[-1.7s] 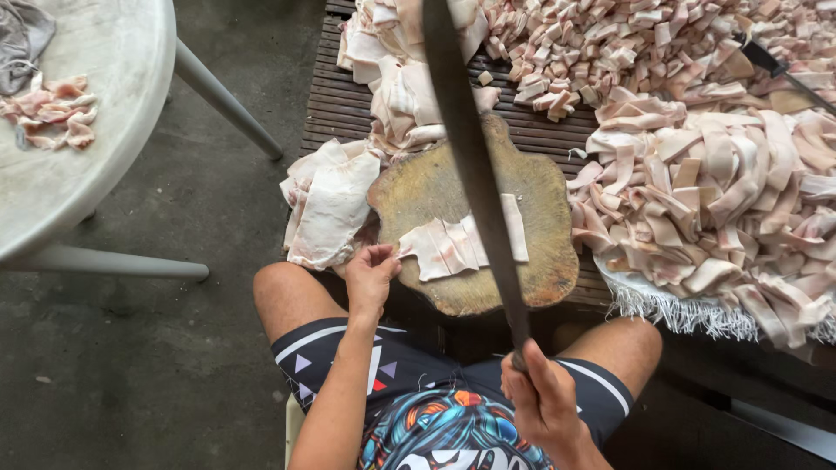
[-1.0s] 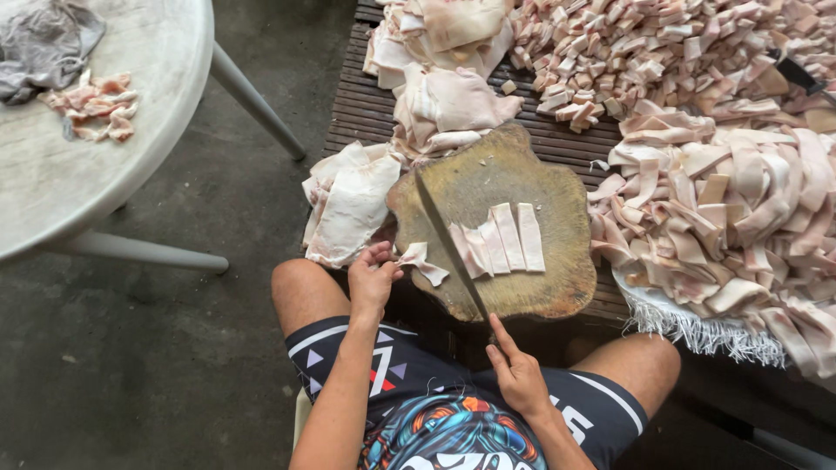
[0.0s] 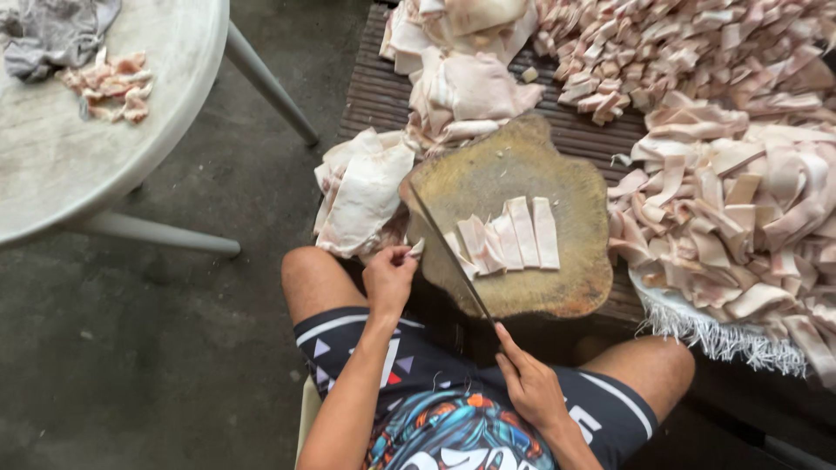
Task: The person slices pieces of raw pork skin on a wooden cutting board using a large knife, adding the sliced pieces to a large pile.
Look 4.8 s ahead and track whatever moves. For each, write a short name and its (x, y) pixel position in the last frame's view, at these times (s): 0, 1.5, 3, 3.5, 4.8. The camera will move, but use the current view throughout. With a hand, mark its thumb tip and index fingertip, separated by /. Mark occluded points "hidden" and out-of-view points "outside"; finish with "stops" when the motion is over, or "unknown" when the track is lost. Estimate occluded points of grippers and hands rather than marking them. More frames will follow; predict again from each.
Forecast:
large machete-style knife: (455, 257) (488, 250) (442, 253) (489, 232) (566, 236)
pale pork skin piece sliced into strips: (509, 239) (509, 239) (509, 239) (509, 239) (505, 222)
small pork skin scrap: (414, 249) (447, 271) (467, 285) (470, 281) hidden
left hand: (411, 257)/(406, 250) (449, 276)/(449, 260) (448, 288)/(443, 282) (457, 277)/(443, 262) (493, 246)/(485, 217)
right hand: (500, 359)/(501, 324) (515, 350)/(520, 313) (485, 357)/(482, 322) (510, 352)/(518, 315) (549, 349)/(572, 319)

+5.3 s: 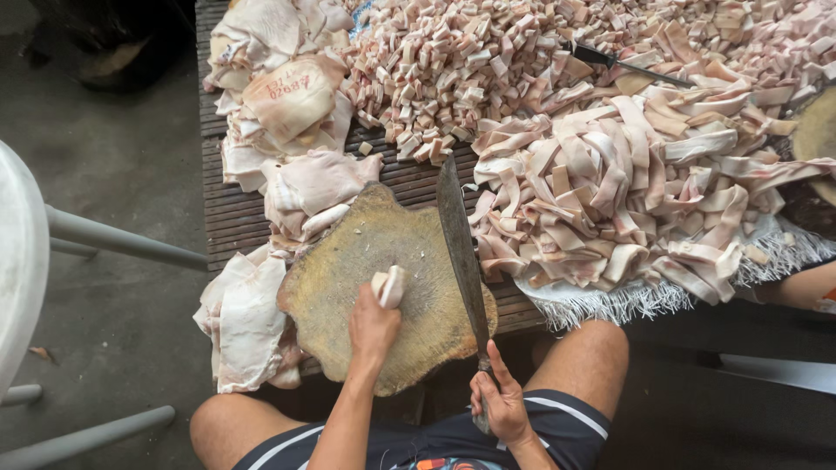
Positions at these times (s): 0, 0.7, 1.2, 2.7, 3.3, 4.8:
large machete-style knife: (465, 268) (464, 268) (581, 251) (457, 262) (387, 295) (388, 297)
pale pork skin piece sliced into strips: (388, 286) (399, 291) (475, 210) hidden hidden hidden
pork skin slab with a red patch: (320, 181) (320, 181) (320, 181) (331, 276) (379, 324) (370, 317)
left hand: (390, 310)/(375, 289) (379, 310)/(381, 288) (489, 235)/(466, 212) (371, 302)/(369, 274) (345, 326)/(342, 329) (325, 324)/(335, 318)
right hand: (481, 378)/(492, 340) (482, 380)/(492, 341) (542, 391)/(574, 365) (469, 360)/(481, 323) (432, 398)/(428, 361) (433, 389)/(427, 350)

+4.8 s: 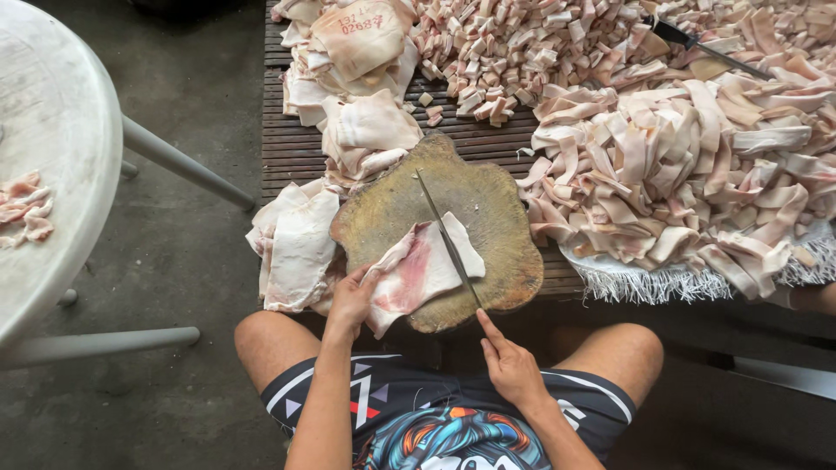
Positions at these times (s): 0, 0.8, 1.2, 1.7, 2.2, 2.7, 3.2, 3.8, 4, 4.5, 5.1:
large machete-style knife: (451, 248) (452, 253) (429, 220) (450, 183) (435, 264) (461, 257) (459, 253) (463, 254) (463, 249) (416, 260) (585, 172)
pork skin slab with a red patch: (421, 270) (425, 272) (421, 274) (411, 276) (404, 283) (433, 253) (408, 273) (413, 269) (408, 280) (404, 282) (405, 287)
left hand: (378, 269)/(387, 266) (382, 275)/(387, 272) (384, 277)/(391, 279) (380, 277)/(386, 282) (390, 284)/(387, 274) (406, 267)/(411, 256) (417, 277)/(392, 280) (408, 283)/(401, 279) (398, 303)/(386, 310) (381, 302)/(377, 295) (379, 308)/(376, 301)
right hand: (483, 341)/(482, 303) (494, 344)/(490, 311) (483, 355)/(483, 317) (506, 367)/(519, 327) (486, 355)/(483, 322) (495, 349)/(497, 314) (492, 348)/(495, 313) (494, 345)/(498, 309) (494, 342)/(499, 307) (475, 360)/(470, 325) (516, 385)/(502, 385)

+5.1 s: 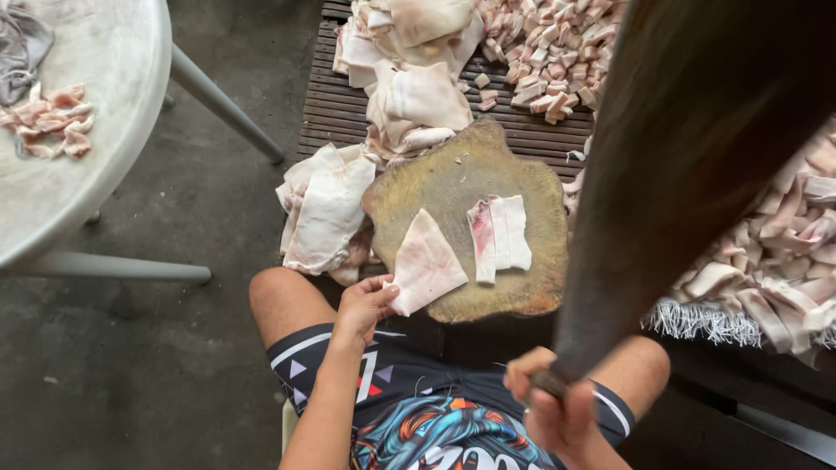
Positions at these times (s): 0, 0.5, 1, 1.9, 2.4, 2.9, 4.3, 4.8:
large machete-style knife: (660, 183) (460, 233) (449, 242) (651, 181) (463, 226) (465, 230) (466, 229) (443, 210)
pork skin slab with a red patch: (425, 265) (430, 266) (428, 263) (424, 257) (433, 259) (445, 244) (440, 252) (436, 259)
left hand: (396, 282)/(393, 274) (404, 289)/(404, 276) (402, 278)/(401, 268) (390, 265)/(387, 259) (403, 259)/(400, 253) (446, 242)/(428, 234) (422, 271)/(411, 260) (416, 279)/(413, 275)
right hand: (535, 389)/(522, 388) (488, 337)/(490, 302) (492, 345)/(492, 311) (541, 383)/(544, 366) (492, 325)/(495, 292) (492, 333)/(498, 296) (497, 352)/(503, 313) (500, 364)/(511, 332)

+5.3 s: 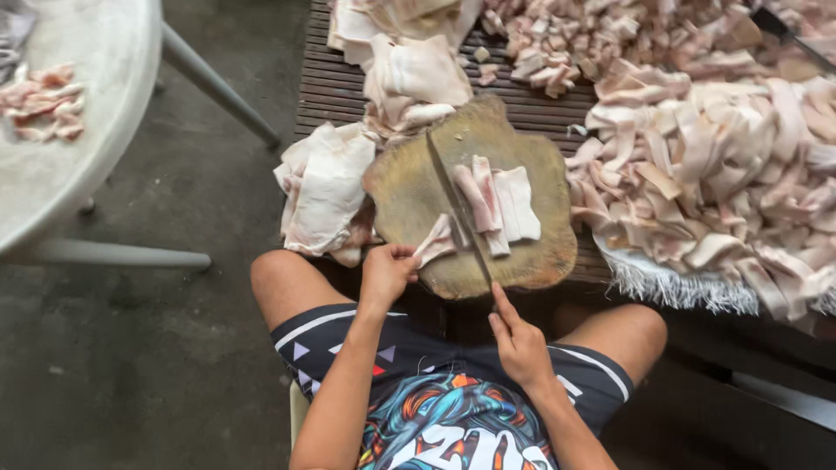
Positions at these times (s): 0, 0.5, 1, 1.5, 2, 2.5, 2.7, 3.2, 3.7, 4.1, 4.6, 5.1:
large machete-style knife: (462, 218) (427, 228) (436, 230) (467, 229) (471, 235) (425, 239) (427, 232) (425, 224) (427, 209) (419, 220) (423, 227) (464, 234)
pork skin slab with a red patch: (436, 242) (435, 240) (437, 245) (433, 251) (445, 259) (422, 247) (423, 244) (423, 239) (426, 243) (426, 247) (427, 235) (433, 240)
left hand: (420, 266)/(418, 263) (420, 262)/(414, 261) (421, 261)/(414, 262) (438, 261)/(427, 247) (436, 261)/(445, 246) (404, 243)/(401, 231) (408, 252)/(400, 239) (404, 241)/(401, 238) (406, 244)/(401, 242) (407, 242)/(402, 243) (407, 245)/(402, 244) (440, 238)/(433, 231)
right hand: (494, 328)/(499, 294) (466, 326)/(465, 289) (477, 332)/(477, 296) (489, 325)/(497, 287) (492, 325)/(501, 288) (465, 336)/(465, 299) (465, 331)/(465, 292) (465, 327)/(464, 290) (473, 326)/(473, 289) (477, 335)/(476, 296) (469, 335)/(466, 300) (506, 351)/(512, 312)

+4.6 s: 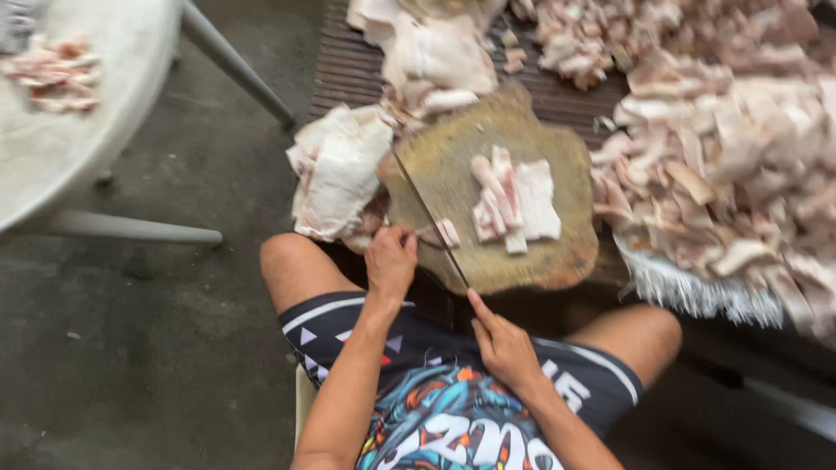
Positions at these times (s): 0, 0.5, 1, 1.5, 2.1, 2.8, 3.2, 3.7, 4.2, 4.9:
large machete-style knife: (434, 225) (476, 234) (501, 228) (513, 225) (489, 228) (442, 230) (469, 175) (455, 222) (439, 224) (438, 224)
pork skin slab with a red patch: (438, 234) (444, 238) (445, 240) (440, 237) (451, 239) (447, 251) (447, 248) (441, 248) (446, 245) (446, 241)
left hand: (417, 243)/(412, 241) (450, 237)/(443, 229) (456, 225)/(445, 205) (453, 202)/(443, 181) (442, 255)/(454, 243) (438, 254)/(428, 248) (436, 254)/(432, 250) (430, 250)/(427, 244) (421, 255)/(419, 251) (419, 244)/(418, 244)
right hand: (477, 336)/(474, 300) (514, 355)/(521, 316) (524, 352)/(532, 312) (526, 356)/(539, 314) (513, 342)/(519, 305) (478, 336)/(478, 298) (507, 354)/(522, 317) (487, 326)/(492, 287) (469, 330)/(470, 290) (475, 333)/(474, 296)

